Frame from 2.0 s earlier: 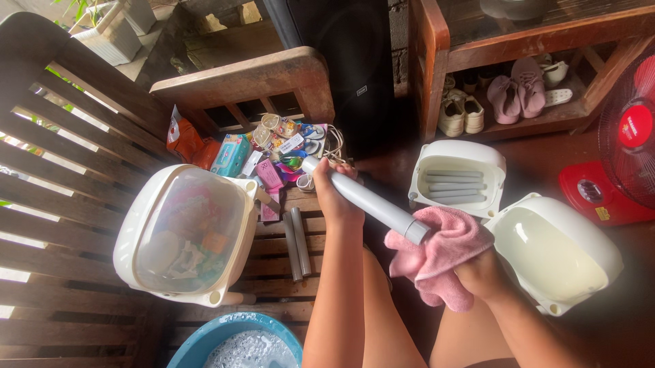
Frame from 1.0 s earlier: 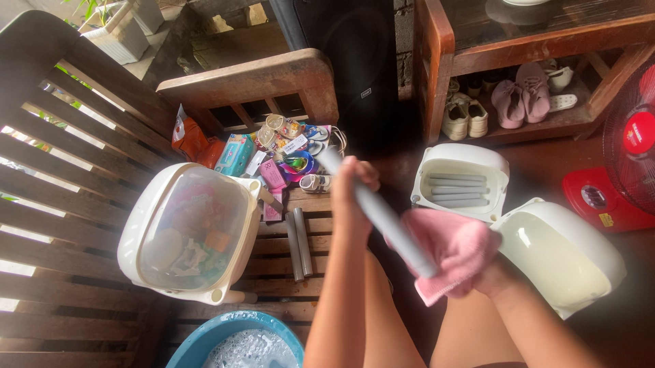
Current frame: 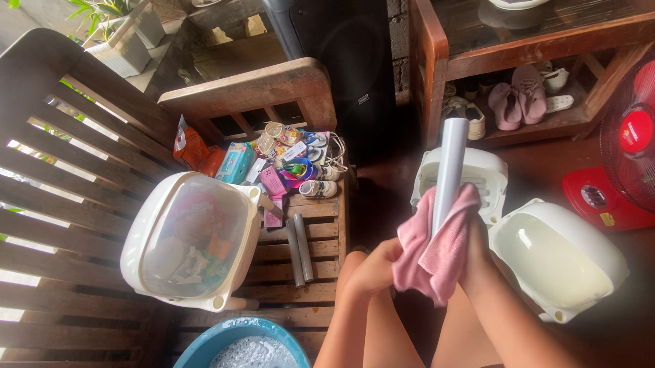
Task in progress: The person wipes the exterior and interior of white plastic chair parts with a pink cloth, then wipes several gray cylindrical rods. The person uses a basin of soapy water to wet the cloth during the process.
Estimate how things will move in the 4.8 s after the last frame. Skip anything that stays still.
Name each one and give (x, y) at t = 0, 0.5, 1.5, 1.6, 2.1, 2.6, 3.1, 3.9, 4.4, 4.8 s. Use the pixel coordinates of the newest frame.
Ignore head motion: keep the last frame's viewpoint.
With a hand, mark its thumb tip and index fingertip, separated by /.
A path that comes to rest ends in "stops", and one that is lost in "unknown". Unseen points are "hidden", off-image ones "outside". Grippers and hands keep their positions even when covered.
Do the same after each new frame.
pink cloth: (435, 245) (429, 235) (419, 213) (424, 211) (428, 219) (480, 209) (479, 226) (450, 189) (488, 176) (449, 192)
gray cylindrical rod: (446, 189) (458, 191) (415, 181) (397, 183) (394, 190) (449, 176) (413, 190) (452, 228) (408, 202) (454, 188)
left hand: (421, 262)/(426, 248) (418, 238)/(417, 219) (401, 188)/(405, 171) (398, 182)/(405, 162) (398, 169)/(407, 168) (454, 232)/(444, 212) (428, 223)/(427, 220) (450, 281)/(445, 277) (433, 237)/(423, 241) (456, 230)/(441, 227)
right hand: (465, 191)/(433, 198) (440, 216)/(439, 205) (414, 231)/(414, 220) (406, 235)/(409, 218) (417, 236)/(423, 214) (462, 209)/(460, 212) (465, 212)/(466, 201) (490, 142)/(473, 154) (538, 147)/(503, 142) (463, 179)/(459, 166)

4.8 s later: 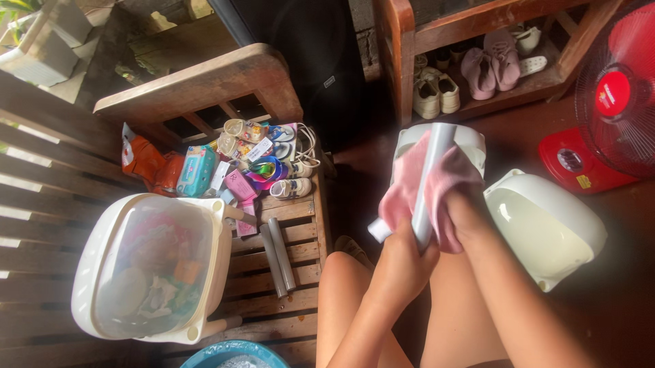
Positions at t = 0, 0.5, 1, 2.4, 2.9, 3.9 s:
pink cloth: (425, 192) (444, 180) (393, 208) (428, 186) (375, 179) (363, 215)
gray cylindrical rod: (430, 189) (444, 172) (390, 150) hidden hidden hidden
left hand: (436, 238)/(420, 234) (437, 246)/(415, 250) (391, 220)/(389, 222) (365, 195)/(362, 204) (357, 191)/(356, 192) (290, 260)/(279, 264)
right hand: (440, 177)/(434, 161) (437, 147)/(429, 146) (382, 197)/(381, 191) (439, 167)/(432, 168) (398, 154)/(382, 160) (351, 192)/(349, 190)

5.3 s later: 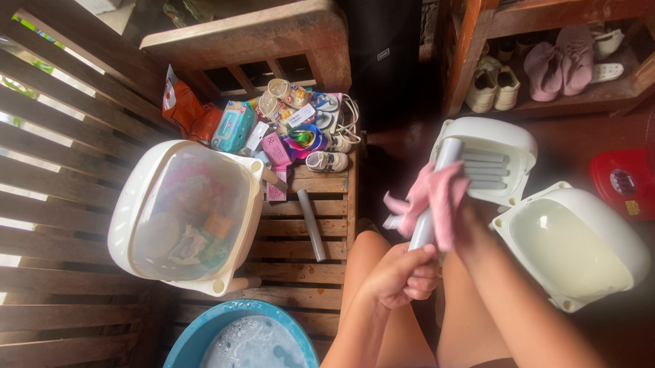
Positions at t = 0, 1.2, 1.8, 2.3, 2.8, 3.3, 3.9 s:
pink cloth: (432, 201) (511, 157) (507, 166) (535, 164) (522, 170) (513, 158) (514, 161)
gray cylindrical rod: (435, 199) (448, 213) (472, 217) (471, 232) (469, 232) (459, 226) (466, 231)
left hand: (431, 249)/(426, 259) (441, 260)/(424, 264) (454, 269)/(450, 287) (466, 268)/(453, 278) (465, 272)/(449, 268) (473, 249)/(473, 253) (488, 247)/(480, 251)
right hand: (430, 178)/(428, 206) (516, 133)/(502, 147) (504, 131)/(496, 140) (531, 137)/(524, 139) (527, 141)/(522, 138) (487, 145)/(498, 134) (526, 131)/(518, 131)

